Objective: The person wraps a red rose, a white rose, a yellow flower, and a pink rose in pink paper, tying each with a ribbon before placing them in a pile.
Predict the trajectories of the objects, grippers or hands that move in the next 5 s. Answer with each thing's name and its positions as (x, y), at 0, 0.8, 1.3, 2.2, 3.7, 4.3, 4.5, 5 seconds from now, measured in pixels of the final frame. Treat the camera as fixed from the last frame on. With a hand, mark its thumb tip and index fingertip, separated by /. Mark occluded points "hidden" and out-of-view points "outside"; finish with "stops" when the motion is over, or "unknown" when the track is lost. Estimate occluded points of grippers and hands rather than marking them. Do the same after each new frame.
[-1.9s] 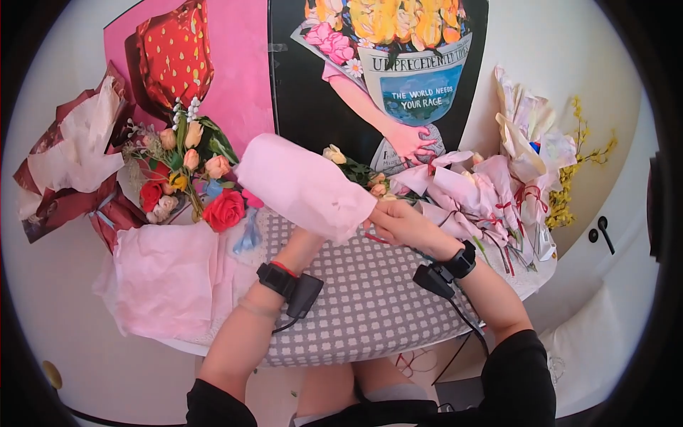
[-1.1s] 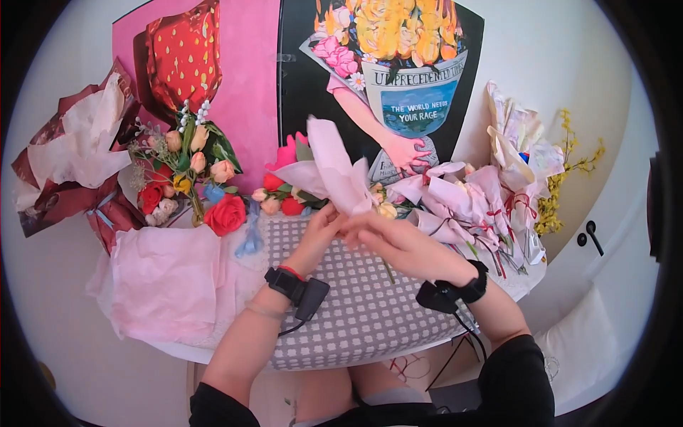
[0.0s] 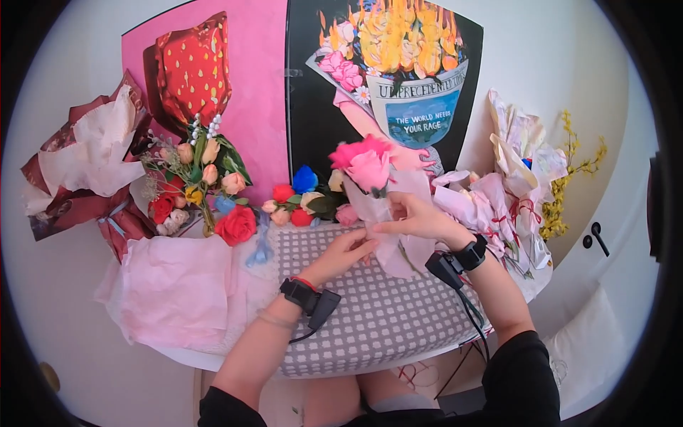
pink wrapping paper sheet: (395, 224) (342, 188) (297, 179) (335, 182) (148, 269) (176, 284) (176, 283) (169, 287)
pink and magenta flower bunch: (365, 163) (461, 104) (363, 148) hidden (356, 175) stops
left hand: (376, 245)/(378, 247) (328, 208)/(335, 209) (304, 205)/(314, 213) (378, 214)/(380, 209) (130, 292)/(130, 295) (208, 323)/(186, 294) (219, 331)/(193, 292) (212, 333)/(187, 291)
right hand: (378, 230)/(376, 215) (431, 121)/(429, 139) (386, 165)/(386, 164) (401, 198)/(386, 190) (314, 272)/(308, 281) (309, 290)/(306, 299) (290, 292)/(288, 294) (224, 336)/(210, 282)

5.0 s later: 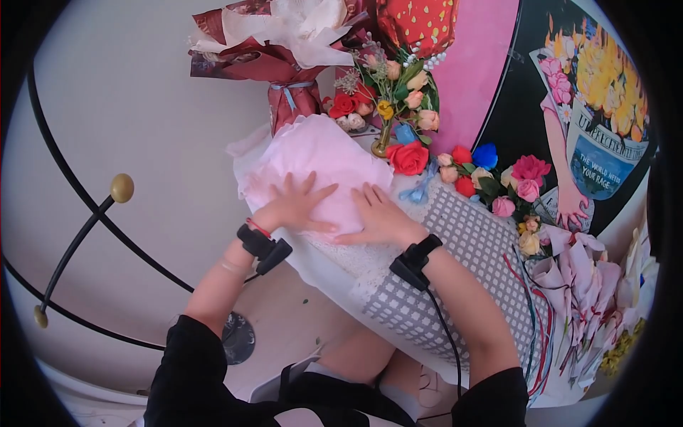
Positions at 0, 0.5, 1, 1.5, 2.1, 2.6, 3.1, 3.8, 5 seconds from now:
pink wrapping paper sheet: (318, 173) (322, 175) (333, 172) (327, 176) stops
pink wrapping paper sheet: hidden hidden hidden (581, 267) (581, 267) (581, 267) (590, 264) (596, 191) (503, 174)
yellow flower and peach rose bunch: hidden hidden hidden hidden hidden hidden hidden (595, 147) (495, 126)
dark brown ribbon: hidden hidden hidden hidden hidden hidden (592, 271) (591, 247) (506, 235)
pink-wrapped cream rose with red ribbon: hidden hidden hidden (559, 239) (559, 239) (559, 239) (559, 239) (556, 205) (571, 264)
left hand: (330, 234)/(331, 186) (317, 214)/(307, 176) (316, 209)/(305, 164) (469, 205)/(457, 200) (499, 218)/(491, 230) (498, 235)/(488, 243) (497, 235)/(488, 244) (496, 234)/(489, 243) (507, 212)/(513, 219)
right hand: (341, 242)/(358, 191) (343, 242)/(360, 189) (470, 236)/(470, 222) (478, 244)/(470, 244) (485, 244)/(477, 245) (577, 308)/(584, 315) (585, 310)/(585, 314) (595, 266)/(582, 272) (515, 261)/(506, 266)

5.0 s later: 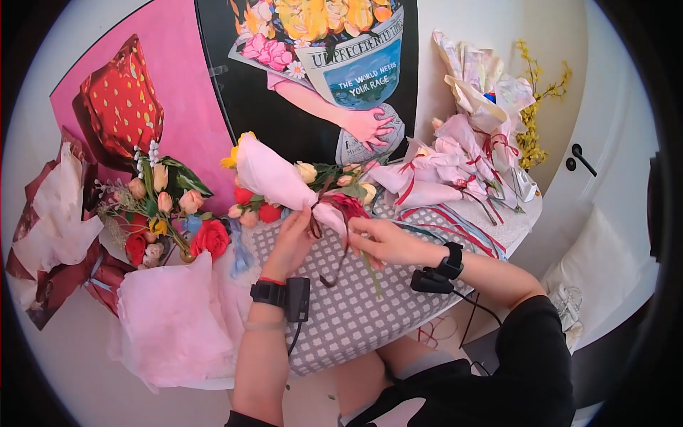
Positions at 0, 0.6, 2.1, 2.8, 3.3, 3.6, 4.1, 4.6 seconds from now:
pink and magenta flower bunch: (345, 207) (345, 207) (327, 174) (322, 162) (336, 167) stops
pink wrapping paper sheet: (280, 179) (283, 179) (272, 181) (280, 180) (283, 178) (293, 170) (297, 171) (293, 175)
yellow flower and peach rose bunch: (233, 158) (246, 153) (238, 156) (247, 151) (256, 148) (265, 134) (276, 134) (273, 144)
dark brown ribbon: (326, 224) (336, 226) (328, 225) (328, 219) (334, 222) (342, 249) (337, 234) (336, 228)
pink-wrapped cream rose with red ribbon: (403, 179) (410, 180) (434, 173) stops
left hand: (308, 207)/(321, 204) (306, 209)/(316, 208) (292, 209)/(302, 210) (300, 210)/(305, 216) (304, 210)/(310, 216) (317, 211)/(322, 210) (318, 213)/(326, 210) (312, 211)/(323, 215)
right hand: (352, 236)/(351, 244) (426, 166)/(427, 162) (358, 195)/(354, 190) (330, 165)/(333, 165) (359, 165)/(359, 174) (327, 220)/(330, 225) (337, 211)/(337, 222) (339, 203)/(342, 221)

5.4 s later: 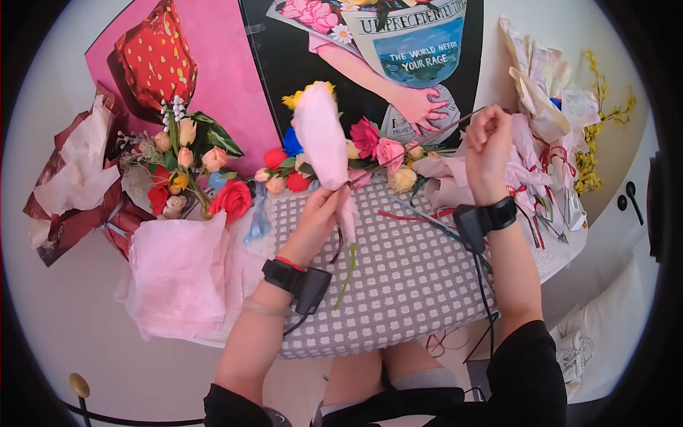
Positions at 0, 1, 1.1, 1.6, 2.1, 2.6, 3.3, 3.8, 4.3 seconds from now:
pink wrapping paper sheet: (322, 141) (306, 146) (302, 145) (299, 143) (303, 147) (308, 144) (312, 146) (344, 144) (323, 158)
yellow flower and peach rose bunch: (298, 99) (280, 113) (275, 111) (271, 111) (279, 115) (281, 113) (286, 110) (337, 98) (295, 129)
dark brown ribbon: (411, 152) (629, 214) (601, 195) (440, 184) (455, 234) (480, 269) (465, 243) (448, 219) (448, 219)
left hand: (338, 185)/(346, 186) (329, 183)/(337, 185) (325, 182)/(333, 185) (319, 180)/(327, 182) (324, 181)/(332, 186) (324, 181)/(333, 185) (334, 186)/(342, 186) (343, 189)/(352, 190) (340, 190)/(355, 188)

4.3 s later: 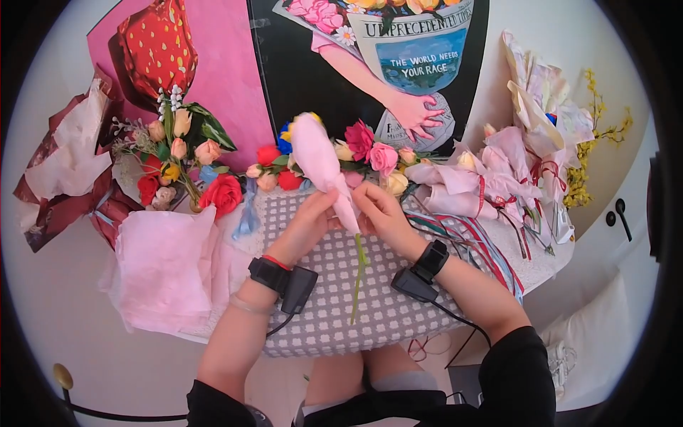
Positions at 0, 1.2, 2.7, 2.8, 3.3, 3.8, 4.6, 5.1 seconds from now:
pink wrapping paper sheet: (318, 158) (318, 170) (331, 152) (328, 150) (322, 154) (336, 165) (339, 169) (346, 242)
yellow flower and peach rose bunch: (292, 127) (299, 105) (239, 189) (239, 189) (229, 180) (241, 176) (243, 161) (316, 107)
left hand: (333, 191)/(348, 190) (342, 205)/(338, 176) (326, 191)/(324, 177) (325, 194)/(325, 182) (319, 196)/(318, 186) (333, 194)/(330, 197) (332, 188)/(335, 169) (324, 259)/(333, 233)
right hand: (361, 192)/(355, 201) (356, 197)/(352, 202) (416, 149)/(402, 152) (416, 147)/(406, 154) (369, 186)/(364, 185) (344, 213)/(341, 215) (355, 168)/(354, 163) (417, 110)/(414, 101)

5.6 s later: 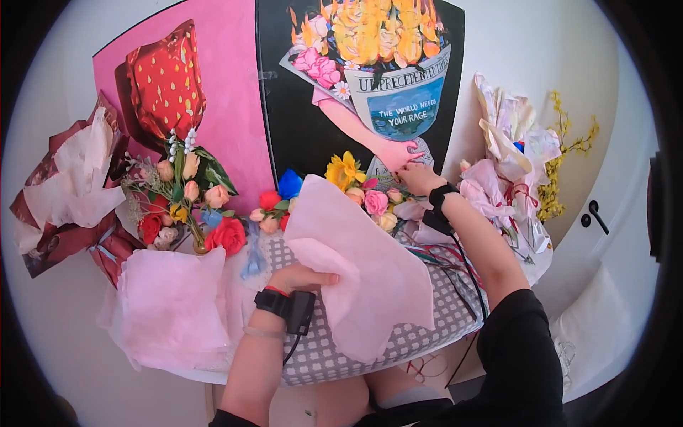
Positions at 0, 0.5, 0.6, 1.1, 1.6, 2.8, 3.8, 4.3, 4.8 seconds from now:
pink wrapping paper sheet: (357, 267) (340, 233) (339, 231) (324, 226) (201, 263) (172, 301) (177, 303) stops
left hand: (337, 282)/(341, 259) (324, 240)/(327, 224) (326, 237)/(326, 221) (295, 206)/(285, 199) (143, 297)/(142, 289) (225, 351)/(193, 310) (161, 333)/(135, 309) (295, 198)/(336, 239) (313, 218)/(329, 237)
right hand: (403, 179)/(402, 173) (373, 199)/(350, 202) (366, 213)/(353, 207) (368, 213)/(350, 213) (353, 238)/(336, 242) (240, 344)/(223, 328) (330, 250)/(319, 260) (335, 232)/(329, 242) (337, 227)/(335, 239)

